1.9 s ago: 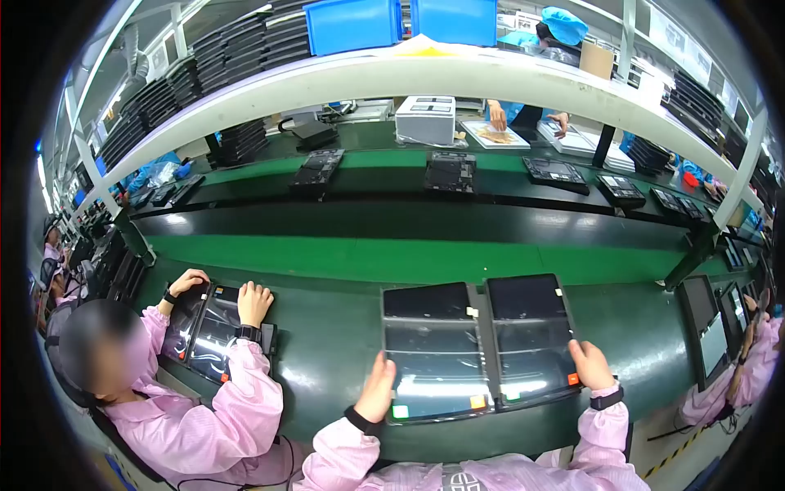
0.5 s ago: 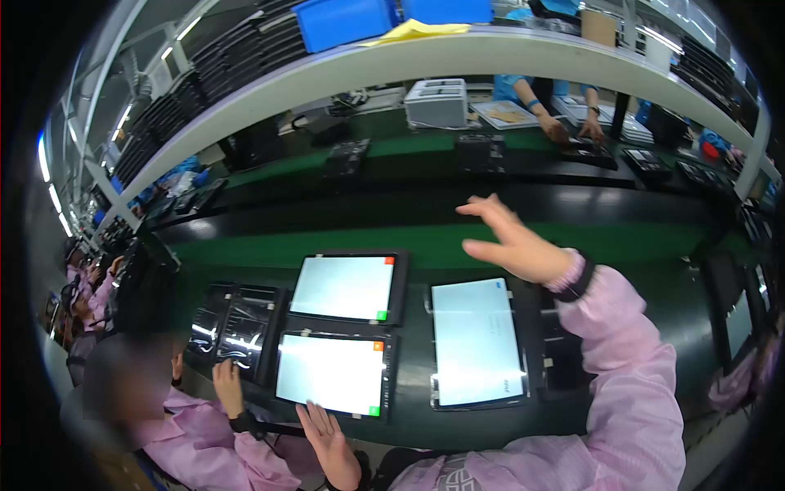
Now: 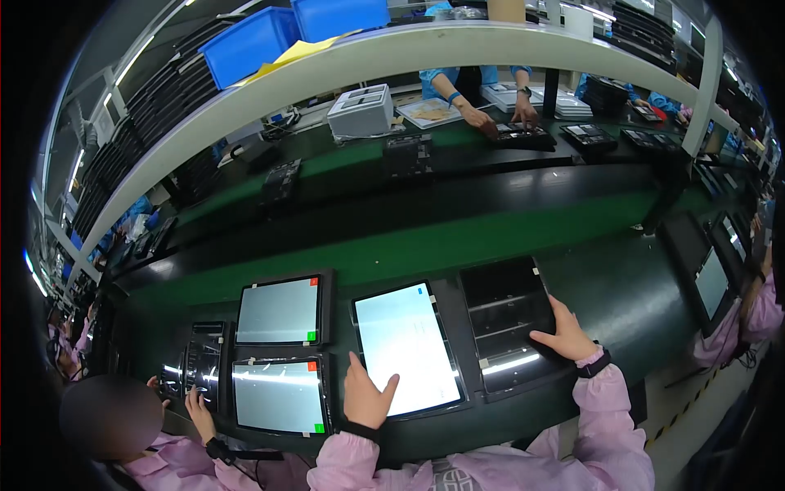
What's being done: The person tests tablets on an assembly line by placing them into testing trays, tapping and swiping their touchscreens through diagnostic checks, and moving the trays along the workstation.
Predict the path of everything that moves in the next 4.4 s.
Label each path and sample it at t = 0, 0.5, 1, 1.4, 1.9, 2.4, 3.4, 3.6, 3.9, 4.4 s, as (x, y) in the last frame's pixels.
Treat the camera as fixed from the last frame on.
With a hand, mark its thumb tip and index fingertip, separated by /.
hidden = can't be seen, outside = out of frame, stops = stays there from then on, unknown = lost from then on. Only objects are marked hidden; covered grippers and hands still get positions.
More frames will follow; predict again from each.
black tablet: (406, 350) (405, 349) (408, 354) (410, 353) (404, 350) (403, 350) (357, 348) (358, 351) (359, 352) (355, 342)
black tablet: (513, 325) (511, 321) (514, 328) (520, 320) (515, 319) (529, 319) (545, 313) (540, 323) (548, 327) (543, 321)
left hand: (396, 379)/(354, 353) (388, 380)/(362, 352) (388, 381)/(356, 354) (390, 374)/(359, 350) (392, 378)/(354, 353) (391, 376)/(352, 351) (341, 384)/(334, 357) (341, 381)/(331, 355) (283, 364)/(300, 336) (286, 334)/(308, 317)
right hand: (533, 333)/(551, 297) (515, 289)/(530, 251) (525, 297)/(543, 271) (489, 379)/(500, 333) (481, 388)/(497, 340) (533, 391)/(560, 329) (599, 266)/(603, 249) (600, 280)/(606, 259) (622, 307)/(601, 286) (605, 300)/(586, 289)

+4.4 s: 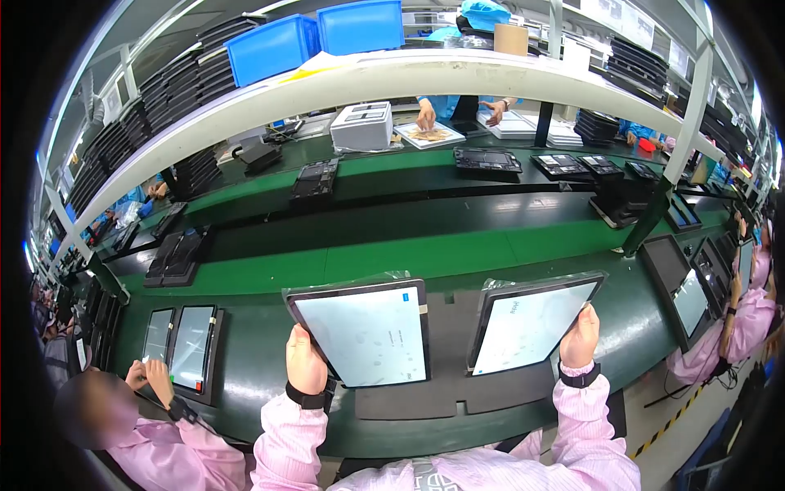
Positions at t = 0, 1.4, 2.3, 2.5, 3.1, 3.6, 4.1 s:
black tablet: (363, 334) (401, 354) stops
black tablet: (531, 327) (505, 346) stops
left hand: (295, 323)/(316, 309) (359, 326)/(372, 312) (355, 398)/(374, 393) (344, 402)/(356, 392) (396, 431)/(410, 431) (473, 413)/(463, 380) (499, 450)/(513, 408)
right hand: (588, 305)/(571, 296) (487, 332)/(493, 295) (484, 413)/(492, 372) (448, 420)/(456, 371) (347, 446)/(329, 433) (390, 429)/(380, 421) (437, 447)/(426, 437)

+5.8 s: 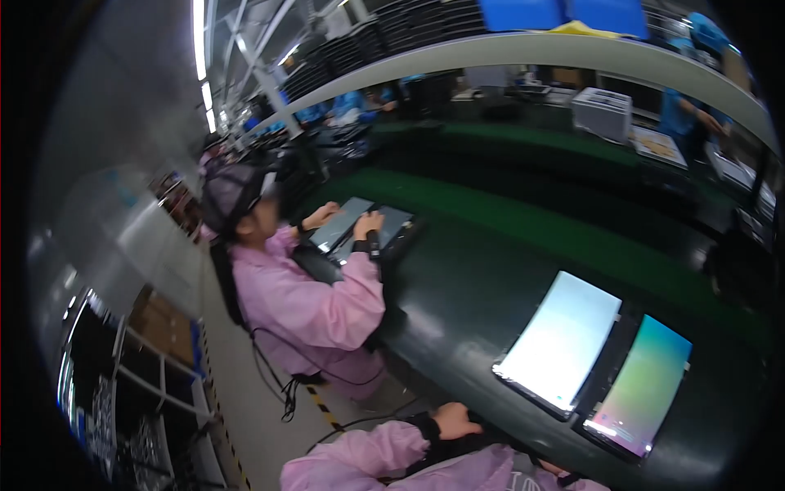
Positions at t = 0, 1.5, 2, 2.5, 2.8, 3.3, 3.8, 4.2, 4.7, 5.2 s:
left hand: (478, 429)/(477, 412) (558, 281)/(587, 267) (538, 368)/(573, 366) (526, 348)/(550, 340) (591, 440)/(639, 459) (502, 458)/(502, 467) (509, 360)/(516, 313) (496, 369)/(513, 317) (518, 382)/(547, 184) (524, 369)/(569, 204)
right hand: (529, 447)/(534, 436) (664, 431)/(686, 409) (672, 421)/(684, 402) stops

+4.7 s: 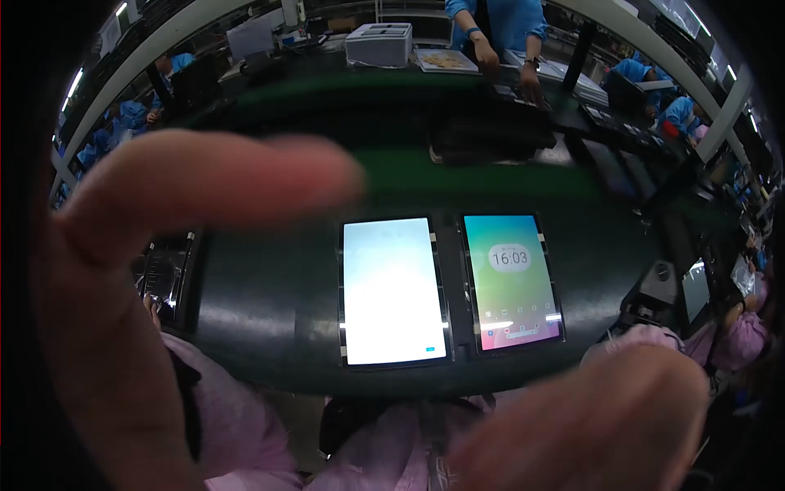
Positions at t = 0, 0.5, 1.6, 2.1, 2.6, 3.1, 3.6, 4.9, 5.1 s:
right hand: outside/(570, 434) (594, 470)/(598, 432) (437, 334)/(408, 255) (542, 287)/(566, 245) (506, 328)/(525, 272) (548, 294)/(567, 257) (540, 308)/(566, 262) (530, 305)/(545, 267) (515, 329)/(518, 287)

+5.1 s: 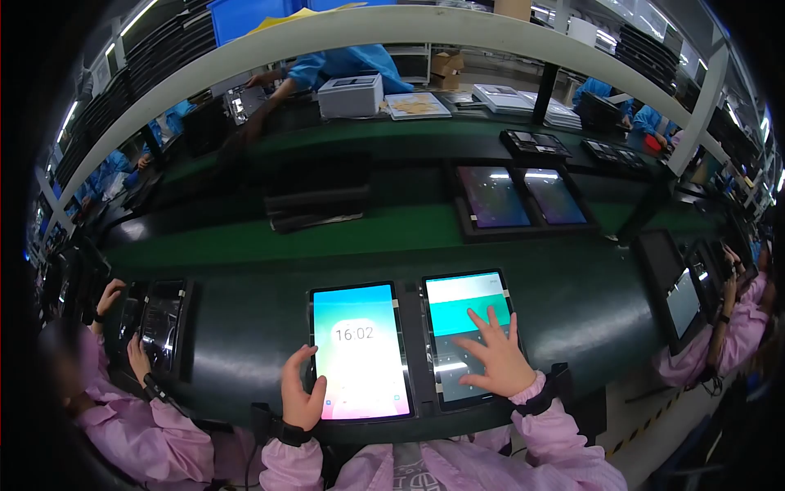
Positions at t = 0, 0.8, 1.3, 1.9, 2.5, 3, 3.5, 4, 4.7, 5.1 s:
deep black foam tray: (524, 198) (524, 198) (524, 198) (524, 198) (524, 198) (487, 182) (492, 192) (434, 316) (419, 335) (423, 332)
black tablet: (493, 196) (493, 196) (493, 196) (493, 196) (493, 196) (448, 182) (449, 188) (371, 322) (362, 340) (364, 338)
black tablet: (554, 196) (554, 196) (554, 196) (554, 196) (554, 196) (520, 180) (529, 194) (492, 303) (476, 324) (476, 323)
left hand: (319, 382)/(307, 349) (315, 403)/(297, 354) (313, 401)/(295, 354) (321, 400)/(298, 354) (319, 327)/(309, 287) (386, 238)/(372, 213) (372, 226)/(376, 222) (307, 418)/(290, 364) (313, 415)/(284, 364) (339, 406)/(319, 344)
right hand: (456, 382)/(460, 342) (480, 349)/(495, 315) (478, 347)/(493, 314) (500, 332)/(514, 294) (536, 262)/(539, 249) (545, 225)/(556, 225) (560, 239)/(554, 223) (553, 369)/(554, 323) (515, 370)/(521, 320) (507, 341)/(521, 295)

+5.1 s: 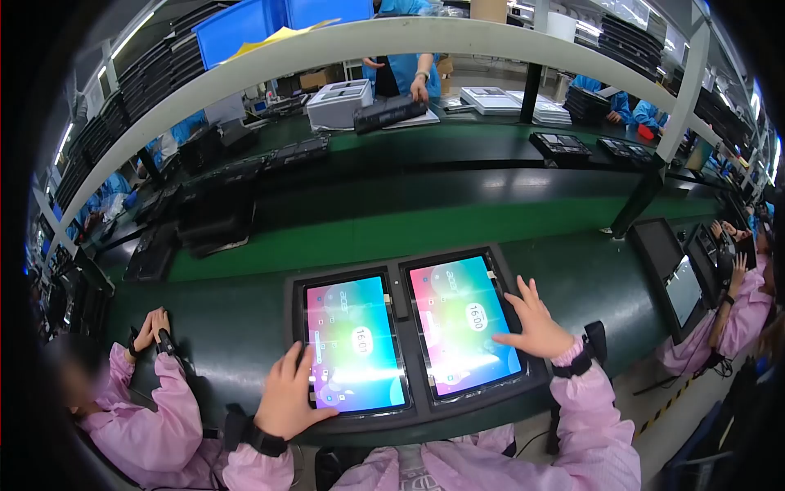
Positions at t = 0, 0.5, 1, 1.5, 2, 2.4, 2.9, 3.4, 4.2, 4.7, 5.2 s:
deep black foam tray: (408, 335) (409, 334) (401, 325) (388, 307) (384, 309) (400, 332) (394, 335) stops
black tablet: (352, 342) (353, 345) (322, 339) (302, 320) (307, 320) (341, 341) stops
black tablet: (464, 324) (464, 323) (482, 314) (476, 293) (467, 297) (460, 323) (453, 327) stops
left hand: (331, 408)/(308, 349) (298, 299)/(285, 300) (224, 288)/(217, 267) (203, 276)/(192, 255) (216, 270)/(213, 254) (279, 281)/(272, 273) (311, 395)/(282, 340) (310, 394)/(284, 340) (340, 344)/(337, 317) (339, 330)/(346, 318) (336, 335)/(346, 320)
right hand: (495, 341)/(508, 294) (479, 268)/(491, 261) (542, 246)/(546, 220) (573, 231)/(558, 197) (556, 215)/(535, 196) (489, 232)/(485, 247) (432, 389)/(424, 317) (436, 370)/(448, 295) (440, 348)/(454, 291) (461, 335)/(477, 294) (456, 335)/(471, 301)

